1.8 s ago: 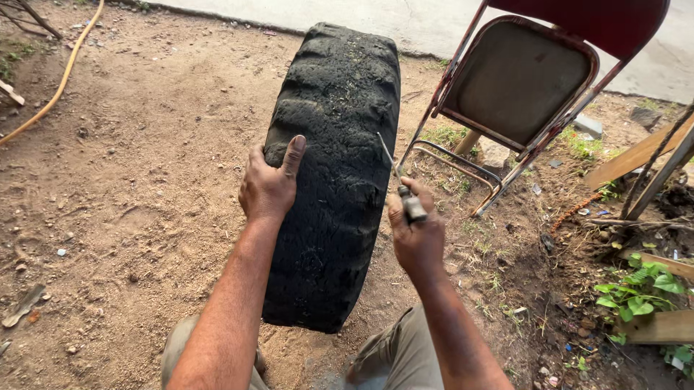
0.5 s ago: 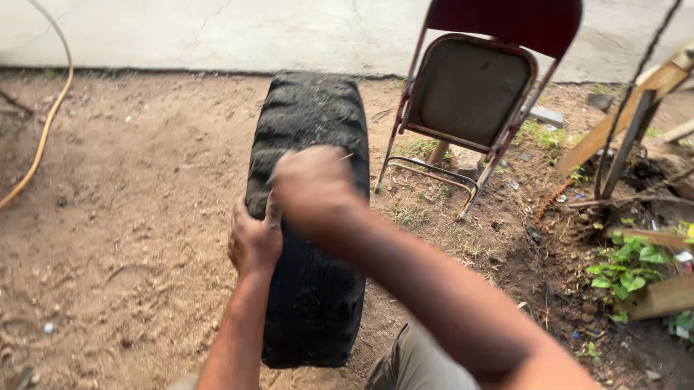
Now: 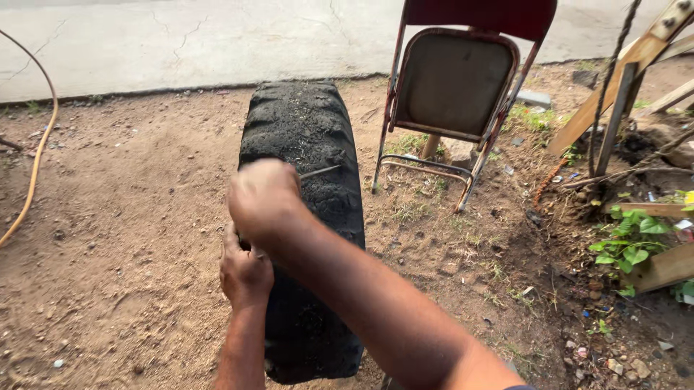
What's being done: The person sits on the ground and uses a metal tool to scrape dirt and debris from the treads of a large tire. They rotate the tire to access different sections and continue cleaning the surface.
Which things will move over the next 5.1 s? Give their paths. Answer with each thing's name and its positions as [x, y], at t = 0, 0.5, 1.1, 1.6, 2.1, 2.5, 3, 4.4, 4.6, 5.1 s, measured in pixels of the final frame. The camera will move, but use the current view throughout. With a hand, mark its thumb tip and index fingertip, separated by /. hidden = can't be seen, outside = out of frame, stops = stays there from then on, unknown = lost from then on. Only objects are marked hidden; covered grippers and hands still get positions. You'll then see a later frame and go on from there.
large worn black tire: [304, 222] [298, 237] [302, 236] [302, 235] [299, 231] [301, 236] [297, 238] [299, 240] [298, 233] [288, 230]
flat screwdriver with grimy handle: [307, 174] [321, 225] [367, 227] [380, 220] [367, 228] [357, 221] [346, 227] [348, 228] [384, 229] [363, 296]
left hand: [265, 225]/[233, 218] [258, 225]/[232, 230] [255, 230]/[229, 234] [256, 230]/[231, 233] [256, 231]/[231, 233] [259, 227]/[233, 230] [253, 225]/[230, 229] [253, 229]/[233, 232] [245, 225]/[225, 227] [234, 218]/[228, 219]
right hand: [251, 229]/[258, 209] [307, 257]/[303, 231] [364, 249]/[367, 248] [373, 234]/[368, 220] [374, 240]/[370, 227] [351, 237]/[354, 225] [317, 240]/[353, 218] [329, 247]/[349, 210] [373, 245]/[376, 217] [359, 302]/[358, 276]

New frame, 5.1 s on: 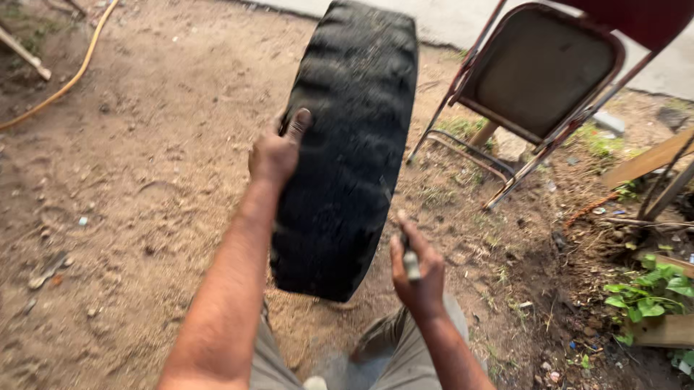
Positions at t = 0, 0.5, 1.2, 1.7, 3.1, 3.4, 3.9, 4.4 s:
large worn black tire: [345, 149] [362, 131] [371, 131] stops
flat screwdriver with grimy handle: [402, 233] [428, 170] [423, 217] [384, 200] [333, 168] [323, 163] [363, 160] [344, 160]
left hand: [301, 117]/[290, 121] [317, 191]/[286, 172] [326, 180]/[290, 160] [370, 242]/[352, 211] [324, 144]/[316, 139] [312, 123]/[306, 126] [361, 124]/[355, 108] [341, 123]/[318, 100]
right hand: [396, 237]/[404, 213] [421, 181]/[430, 155] [413, 230]/[437, 184] [356, 231]/[399, 184] [402, 197]/[427, 184] stops

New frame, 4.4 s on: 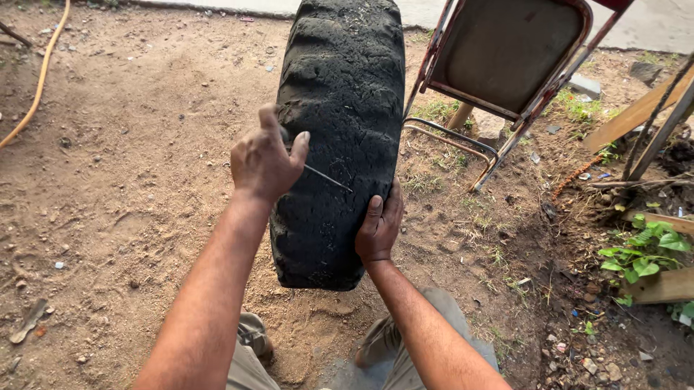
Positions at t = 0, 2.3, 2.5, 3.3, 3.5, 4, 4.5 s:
large worn black tire: [338, 139] [374, 143] [444, 158] [354, 144] [362, 145] [336, 157] [333, 141]
flat screwdriver with grimy handle: [311, 169] [322, 227] [400, 218] [323, 172] [326, 177] [296, 207] [303, 170]
left hand: [302, 132]/[275, 113] [326, 189]/[262, 162] [396, 170]/[350, 139] [318, 166]/[259, 126] [322, 172]/[269, 141] [302, 204]/[250, 182] [306, 167]/[279, 115]

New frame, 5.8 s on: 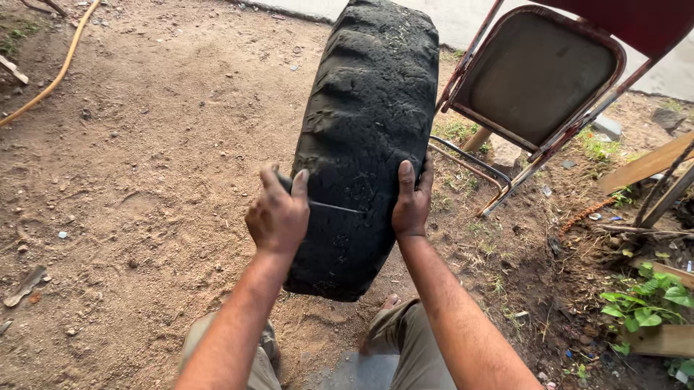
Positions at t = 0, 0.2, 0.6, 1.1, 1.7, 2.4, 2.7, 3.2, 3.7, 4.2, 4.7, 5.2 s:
flat screwdriver with grimy handle: [313, 203] [312, 214] [317, 228] [321, 192] [317, 186] [316, 190] [319, 218] [307, 211] [311, 195] [360, 170] [365, 173] [365, 230]
left hand: [303, 171]/[276, 164] [301, 196]/[265, 187] [317, 223]/[267, 216] [318, 167]/[278, 147] [308, 152]/[285, 149] [298, 152]/[286, 163] [305, 207]/[306, 215] [287, 193]/[298, 211] [303, 164]/[282, 181] [390, 127]/[344, 146] [390, 123]/[350, 143] [379, 229]/[350, 240]

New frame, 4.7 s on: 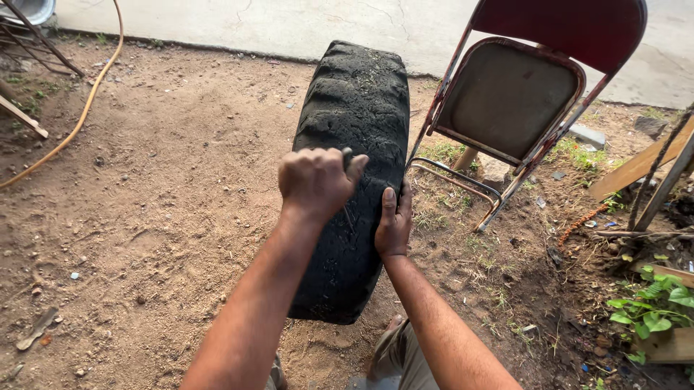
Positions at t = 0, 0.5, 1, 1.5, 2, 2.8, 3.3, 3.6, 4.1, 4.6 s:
large worn black tire: [350, 179] [345, 183] [354, 188] [355, 188] [348, 188] [344, 187] [344, 191] stops
flat screwdriver with grimy handle: [346, 200] [346, 252] [339, 247] [331, 252] [305, 221] [329, 203] [302, 236] [315, 231] [363, 186] [336, 204]
left hand: [364, 154]/[331, 173] [358, 250]/[333, 263] [337, 249]/[323, 260] [327, 253]/[316, 265] [305, 197]/[280, 222] [346, 162]/[307, 178] [303, 216]/[265, 226] [322, 236]/[283, 221] [366, 198]/[347, 191] [361, 174]/[324, 171]
right hand: [391, 190]/[402, 176] [388, 190]/[402, 178] [397, 185]/[411, 178] [381, 173]/[401, 148] [389, 175]/[413, 169] [382, 182]/[407, 174] [384, 180]/[409, 172] [385, 178]/[409, 172] [386, 181]/[408, 172] [384, 184]/[410, 175]

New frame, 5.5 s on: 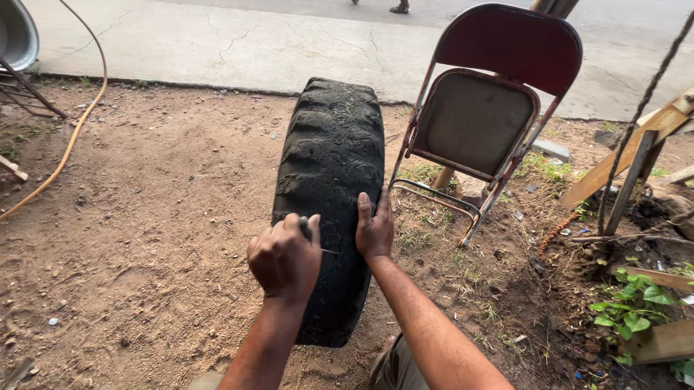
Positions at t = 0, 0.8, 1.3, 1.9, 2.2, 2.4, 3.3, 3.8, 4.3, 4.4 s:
flat screwdriver with grimy handle: [314, 241] [286, 247] [311, 235] [301, 233] [291, 251] [287, 257] [287, 259] [285, 277] [279, 268] [279, 254]
left hand: [314, 217]/[296, 231] [282, 224]/[270, 250] [317, 205]/[293, 215] [302, 196]/[280, 217] [287, 226]/[263, 251] [282, 231]/[260, 257] [277, 239]/[262, 258] [280, 274]/[280, 286] [279, 277]/[276, 275] [283, 268]/[274, 254]

